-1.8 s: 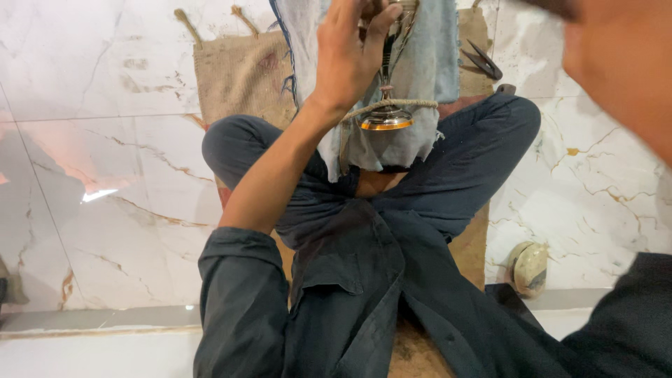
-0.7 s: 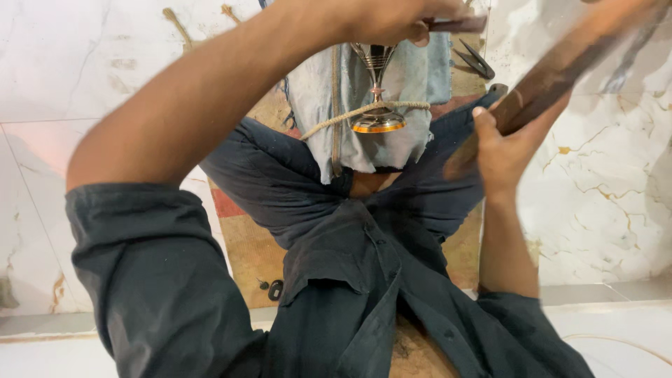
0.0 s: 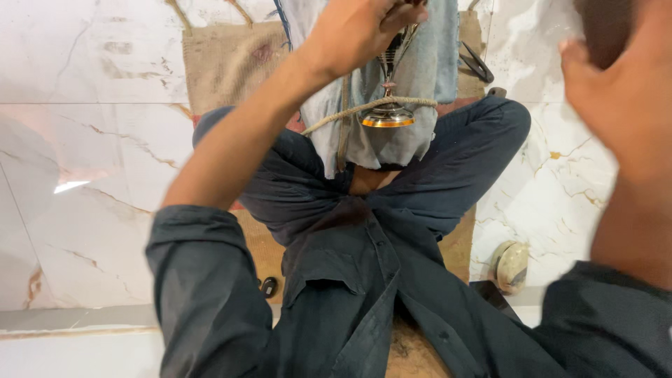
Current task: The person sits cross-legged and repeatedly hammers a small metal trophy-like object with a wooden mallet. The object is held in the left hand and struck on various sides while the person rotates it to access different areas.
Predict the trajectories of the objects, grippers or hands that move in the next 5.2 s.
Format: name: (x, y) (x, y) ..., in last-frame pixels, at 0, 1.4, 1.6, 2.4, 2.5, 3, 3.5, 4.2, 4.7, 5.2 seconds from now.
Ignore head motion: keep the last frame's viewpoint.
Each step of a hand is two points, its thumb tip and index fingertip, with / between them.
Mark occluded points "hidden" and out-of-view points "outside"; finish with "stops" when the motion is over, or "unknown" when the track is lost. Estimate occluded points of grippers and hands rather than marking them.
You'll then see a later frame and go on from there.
wooden mallet stick: (605, 29) (573, 55) (549, 72) (604, 52) (533, 42) (472, 58) (519, 62) (546, 89) (570, 77) (544, 53)
small metal chisel: (412, 8) (429, 19) (426, 20) (411, 25) (385, 24) (401, 21) (416, 19) (457, 32) (426, 31) (368, 30)
left hand: (421, 16)/(416, 8) (431, 28)/(430, 20) unknown
right hand: (580, 77)/(601, 13) (554, 79)/(609, 41) (530, 101)/(585, 55) (576, 86)/(605, 40) (574, 80)/(584, 51) (535, 76)/(489, 38) (538, 81)/(538, 37) (507, 119)/(574, 81) (551, 103)/(585, 55) (556, 80)/(556, 28)

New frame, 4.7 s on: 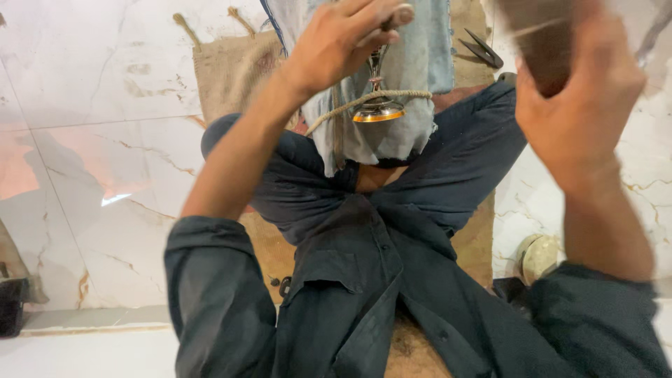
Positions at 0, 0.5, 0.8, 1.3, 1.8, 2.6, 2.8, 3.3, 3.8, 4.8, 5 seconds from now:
wooden mallet stick: (544, 47) (500, 24) (506, 31) (539, 57) (505, 103) (496, 51) (512, 11) (535, 30) (510, 94) (572, 81) (528, 58)
small metal chisel: (395, 19) (343, 25) (394, 4) (430, 10) (399, 15) (350, 23) (352, 21) (390, 10) (432, 22) (405, 20) (322, 11)
left hand: (395, 35)/(403, 7) (375, 29)/(363, 15) (398, 24)/outside (412, 31)/(435, 3) unknown
right hand: (532, 76)/(550, 22) (520, 51)/outside (529, 49)/outside (538, 76)/(577, 29) (450, 140)/(507, 95) (505, 74)/(490, 12) (550, 23)/outside (558, 58)/outside (466, 127)/(529, 87) (499, 102)/(531, 79) (493, 94)/(539, 21)

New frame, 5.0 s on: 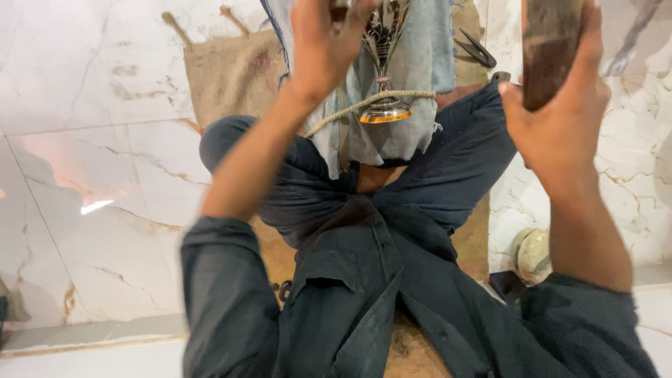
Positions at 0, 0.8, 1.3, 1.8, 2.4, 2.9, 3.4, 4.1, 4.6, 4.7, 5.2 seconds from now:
wooden mallet stick: (550, 58) (551, 5) (534, 62) (551, 94) (611, 27) outside (534, 4) (581, 16) (522, 76) (533, 67) (550, 23)
small metal chisel: (338, 11) (382, 3) (445, 5) (453, 4) outside outside outside outside outside outside outside
left hand: (378, 3)/outside (406, 9)/outside (422, 25)/outside (429, 25)/(438, 5) (403, 16)/outside outside outside outside outside outside (424, 2)/outside
right hand: (511, 92)/(567, 21) (552, 37)/outside (527, 94)/(571, 29) (494, 122)/(574, 95) (554, 64)/outside (549, 46)/outside (561, 43)/(566, 3) (571, 49)/outside (480, 113)/(555, 66) (492, 107)/(572, 59) (525, 65)/outside

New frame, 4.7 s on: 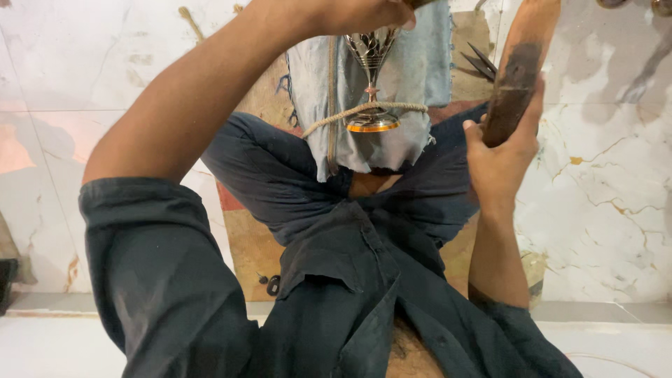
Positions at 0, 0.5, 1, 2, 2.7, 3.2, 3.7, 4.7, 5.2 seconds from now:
wooden mallet stick: (512, 92) (526, 52) (590, 10) hidden (515, 47) (566, 66) outside outside outside
small metal chisel: (418, 3) outside outside outside outside outside outside outside outside
right hand: (472, 128)/(549, 88) (501, 90)/(563, 29) (552, 51)/(539, 1) (536, 32)/outside (498, 93)/(545, 22) (488, 78)/(572, 50) (533, 18)/outside outside outside

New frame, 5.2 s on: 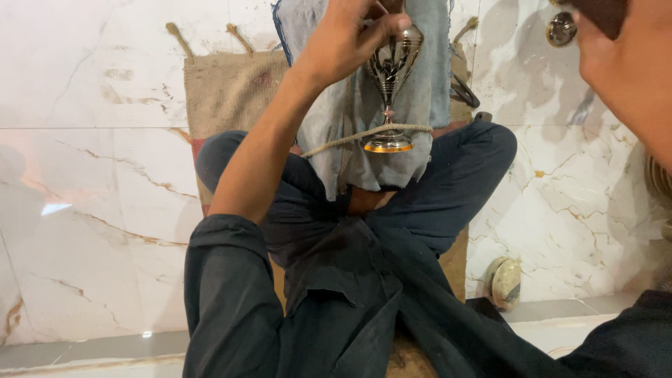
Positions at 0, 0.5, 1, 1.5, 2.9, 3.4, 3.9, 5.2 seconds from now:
wooden mallet stick: (604, 15) hidden hidden hidden (433, 198) stops
small metal chisel: (388, 7) (367, 9) (347, 14) (366, 9) (241, 72) (252, 66) (261, 66) (373, 159)
left hand: (403, 23)/(393, 16) (393, 20)/(383, 8) (372, 19)/(359, 9) (379, 16)/(376, 16) (260, 72)/(247, 63) (272, 68)/(260, 58) (273, 74)/(274, 69) (379, 175)/(382, 170)
right hand: (583, 19)/(591, 45) (536, 11)/(556, 21) (523, 28)/outside (523, 43)/outside (641, 252)/outside unknown

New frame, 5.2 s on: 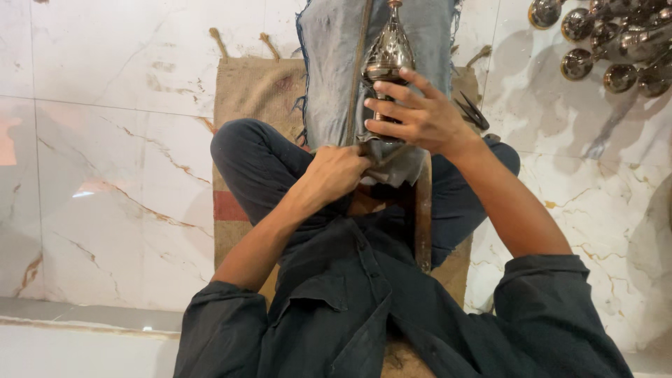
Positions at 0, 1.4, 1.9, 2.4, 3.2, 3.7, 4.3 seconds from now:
wooden mallet stick: (423, 205) (453, 204) (534, 110) (557, 107) (551, 100) (572, 117) (568, 92)
small metal chisel: (362, 150) (441, 43) (459, 52) (441, 60) (434, 57) (405, 58) (414, 53)
engraved metal vase: (390, 65) (388, 98) stops
left hand: (366, 166)/(370, 161) (436, 57)/(453, 22) (438, 66)/(467, 39) (429, 70)/(442, 51) (423, 69)/(429, 55) (418, 66)/(413, 58) (401, 66)/(413, 52)
right hand: (383, 120)/(369, 122) (447, 215)/(467, 187) (509, 133)/(580, 100) (530, 141)/(557, 88) (528, 126)/(573, 82) (538, 134)/(593, 96) (535, 115)/(573, 63)

